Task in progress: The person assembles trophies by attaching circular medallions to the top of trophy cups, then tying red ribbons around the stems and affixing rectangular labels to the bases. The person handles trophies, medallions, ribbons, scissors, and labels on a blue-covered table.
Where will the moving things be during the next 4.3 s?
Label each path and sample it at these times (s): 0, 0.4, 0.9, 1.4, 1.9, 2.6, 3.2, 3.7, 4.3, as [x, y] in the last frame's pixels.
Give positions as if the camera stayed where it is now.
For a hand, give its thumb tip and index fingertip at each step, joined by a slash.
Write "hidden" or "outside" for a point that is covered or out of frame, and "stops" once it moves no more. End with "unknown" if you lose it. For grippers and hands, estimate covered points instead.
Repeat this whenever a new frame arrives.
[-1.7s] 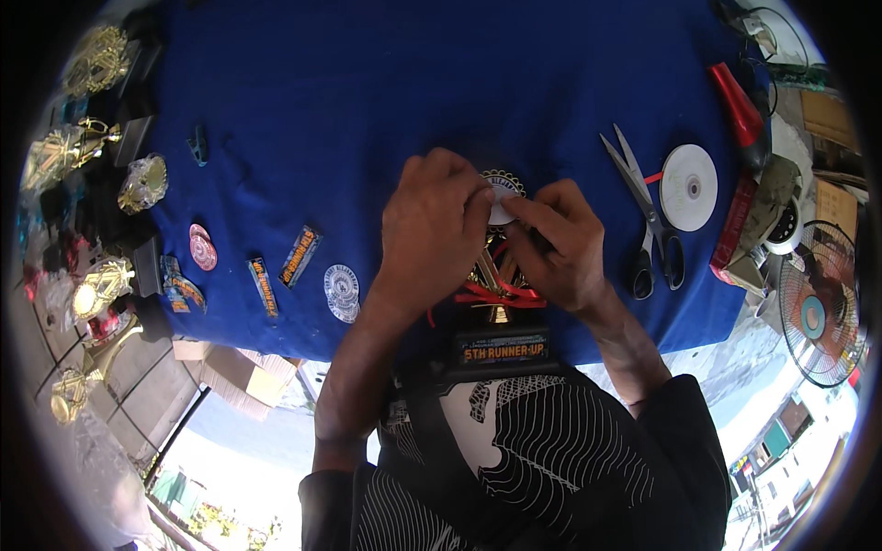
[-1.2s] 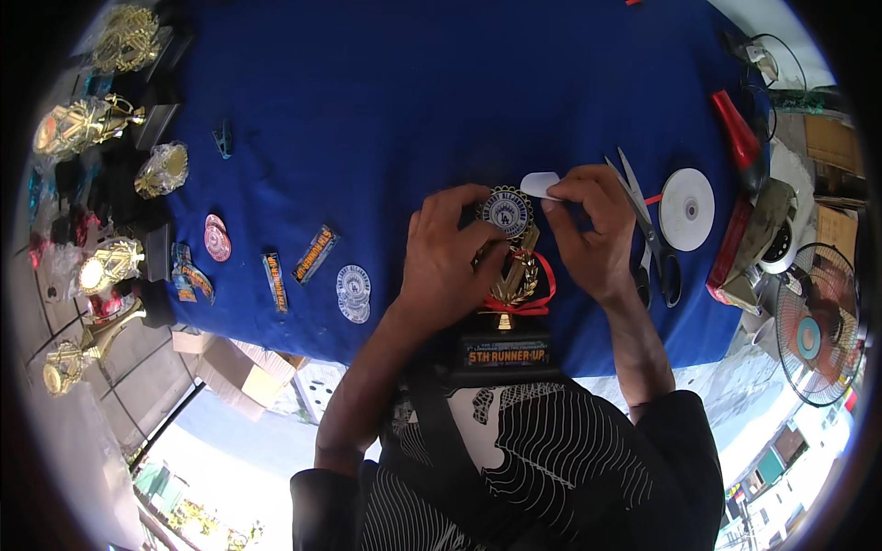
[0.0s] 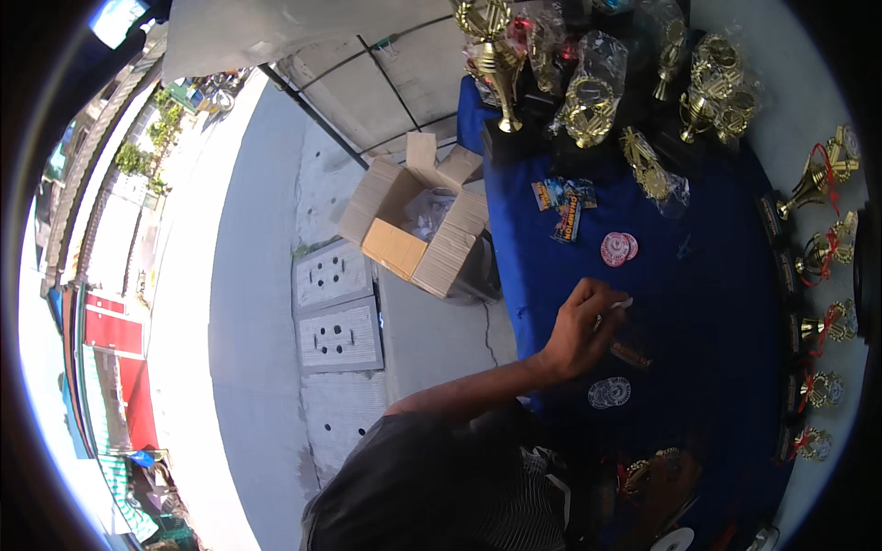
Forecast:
gold trophy with red ribbon and 5th runner-up label: [634, 478] [637, 481] [620, 489] [723, 480] [784, 509] [789, 493] stops
round blue and white emblem sticker: hidden hidden [674, 472] [764, 490] hidden hidden hidden hidden hidden
white sticker backing paper: [622, 303] [426, 193] hidden hidden hidden hidden hidden hidden hidden
gold wreath trophy with plain black base: [645, 163] [645, 163] [645, 163] [645, 163] [645, 163] [638, 160] [673, 133] [697, 466] [730, 460]
clear plastic bag: [664, 190] [664, 190] [664, 190] [664, 190] [664, 190] [655, 186] [704, 167] [724, 481] [771, 464]
left hand: [613, 313]/[617, 301] [398, 191]/[376, 206] [605, 369]/[613, 356] [612, 460]/[651, 422] [595, 388]/[615, 355] [617, 169]/[638, 151] [659, 144]/[666, 126] [682, 439]/[725, 422] [582, 244]/[624, 240]
right hand: [660, 463]/[690, 448] [662, 464]/[695, 451] [664, 462]/[676, 455] [742, 489]/[757, 482] unknown

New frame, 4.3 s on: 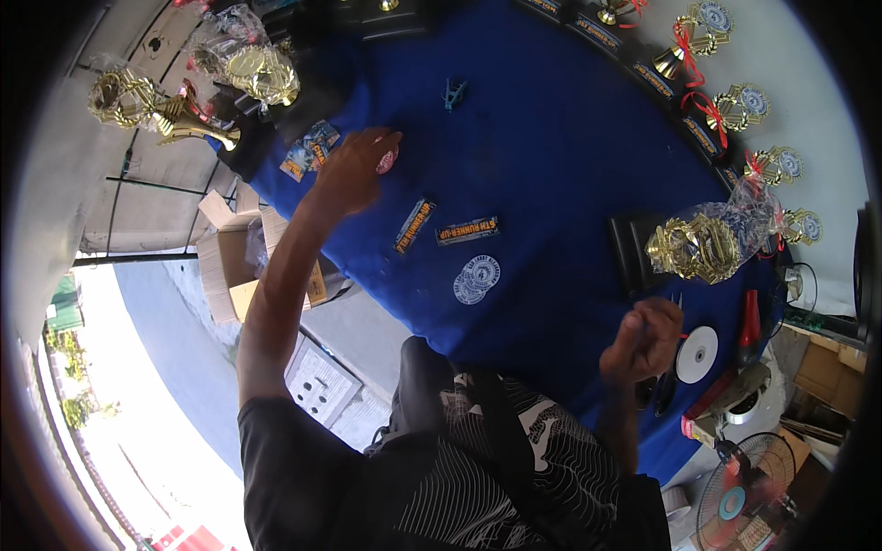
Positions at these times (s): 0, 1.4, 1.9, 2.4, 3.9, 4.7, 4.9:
stack of round pink stickers: [386, 158] [515, 285] [526, 306] [515, 312] [528, 298] [525, 302] [509, 309]
left hand: [361, 174]/[396, 137] [499, 292]/[533, 269] [518, 313]/[539, 285] [518, 311]/[538, 294] [531, 313]/[544, 298] [531, 314]/[543, 300] [519, 310]/[532, 299]
right hand: [624, 312]/[642, 299] [505, 298]/[513, 248] [541, 278]/[527, 245] [571, 252]/[555, 238] [534, 287]/[521, 276] [521, 302]/[509, 298] [566, 252]/[550, 242]

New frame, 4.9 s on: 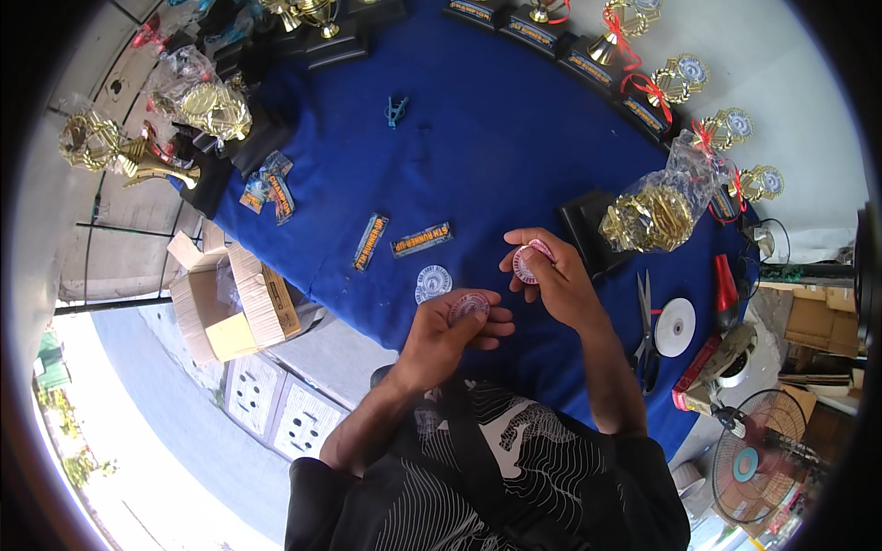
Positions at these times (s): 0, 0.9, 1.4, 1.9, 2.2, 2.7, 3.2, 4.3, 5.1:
gold wreath trophy with plain black base: [630, 225] [630, 225] [630, 225] [630, 225] [630, 225] [627, 224] [583, 267] [487, 397] [381, 457]
clear plastic bag: [678, 186] [678, 186] [678, 186] [678, 186] [678, 186] [678, 189] [629, 196] [498, 277] [334, 385]
stack of round pink stickers: [470, 309] [469, 309] [433, 255] [401, 206] [384, 181] [333, 151] stops
left hand: [483, 309]/[495, 298] [485, 308]/[494, 312] [507, 323]/[512, 280] [503, 327]/[524, 293] [393, 193]/[382, 158] [343, 160]/[329, 153] [549, 344]/[524, 247] [429, 430]/[431, 340] [349, 478]/[353, 363]
right hand: [520, 247]/[505, 240] [519, 257]/[499, 254] [492, 298]/[475, 276] [487, 310]/[481, 262] [556, 293]/[575, 257] [622, 238]/[638, 222] [616, 270]/[621, 260] [601, 282]/[627, 277] [393, 387]/[390, 382]

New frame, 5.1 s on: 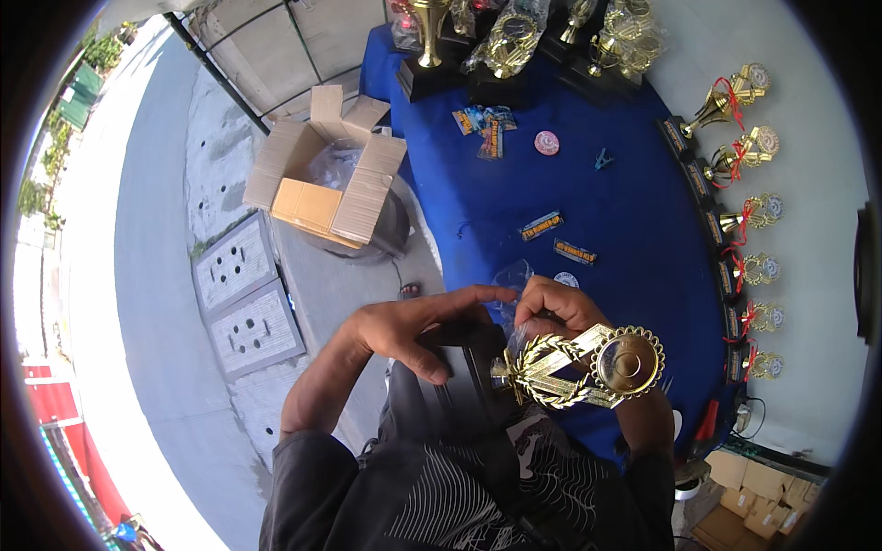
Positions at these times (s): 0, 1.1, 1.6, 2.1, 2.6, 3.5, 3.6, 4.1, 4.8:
gold wreath trophy with plain black base: [535, 375] [323, 203] [299, 230] [295, 201] [377, 172] [633, 355] [607, 352] [583, 361] [589, 361]
clear plastic bag: [518, 296] [305, 176] [324, 160] [342, 170] [342, 170] hidden hidden hidden hidden
left hand: [440, 391]/[510, 295] [289, 264]/[301, 185] [280, 291]/[275, 221] [288, 260]/[269, 220] [346, 228]/[353, 191] [560, 439]/[611, 388] [569, 431]/[607, 402] [543, 290]/[557, 280] [556, 277]/[557, 267]
right hand: [523, 334]/[524, 329] [332, 148]/[328, 153] [342, 147]/[342, 145] [354, 182]/[357, 174] [406, 127]/[401, 137] [637, 400]/[618, 365] [612, 391]/[597, 364] [604, 399]/[611, 382] [580, 398]/[584, 391]

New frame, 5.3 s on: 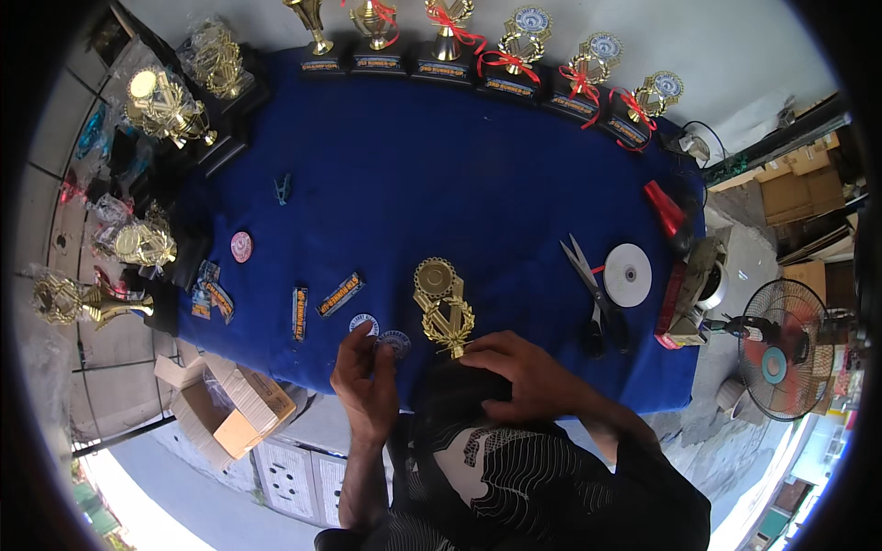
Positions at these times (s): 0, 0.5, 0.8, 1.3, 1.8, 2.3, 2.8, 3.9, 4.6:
round blue and white emblem sticker: [393, 344] [458, 363] [459, 362] [456, 363] [455, 362] [455, 347] [448, 348] [452, 352] [454, 353]
left hand: [382, 343]/[368, 328] [453, 371]/[443, 365] [462, 368]/[457, 353] [454, 370]/[455, 352] [444, 366]/[440, 341] stops
right hand: [481, 409]/[465, 358] [476, 364]/[472, 348] [477, 351]/[469, 346] [470, 354]/[460, 341] [473, 356]/[458, 341] [470, 349]/[464, 330] [470, 352]/[452, 333] [470, 360]/[460, 338] [471, 356]/[460, 336]

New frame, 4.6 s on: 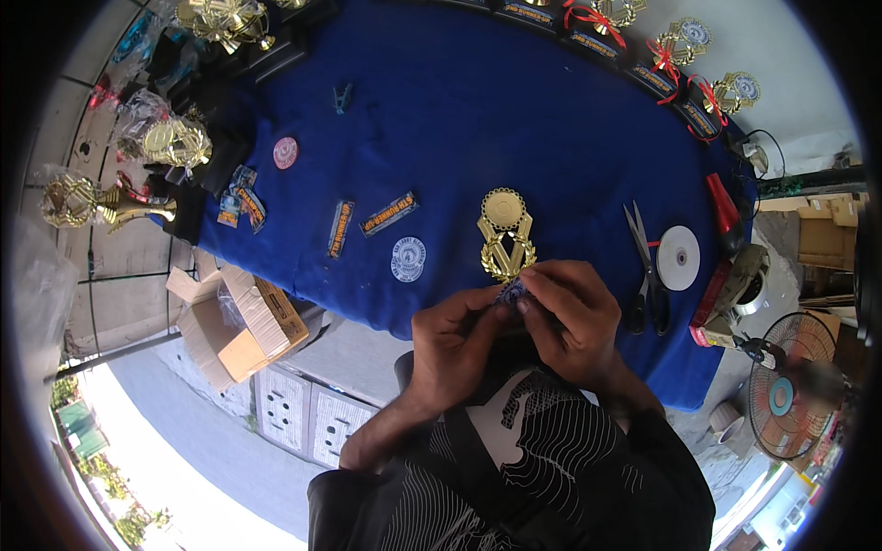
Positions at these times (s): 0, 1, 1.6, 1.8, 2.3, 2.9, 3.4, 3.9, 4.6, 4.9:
round blue and white emblem sticker: [511, 292] [507, 292] [517, 293] [510, 295] [515, 321] [511, 220] [502, 224] stops
left hand: [499, 309]/[508, 290] [502, 312]/[507, 288] [497, 314]/[502, 290] [497, 316]/[500, 290] [498, 321]/[507, 308] [497, 224]/[487, 226] [484, 222]/[474, 225] stops
right hand: [527, 300]/[524, 273] [526, 304]/[517, 276] [531, 309]/[530, 297] [528, 307]/[531, 302] [519, 317]/[537, 322] [524, 229]/[536, 214] [518, 227]/[514, 221] stops

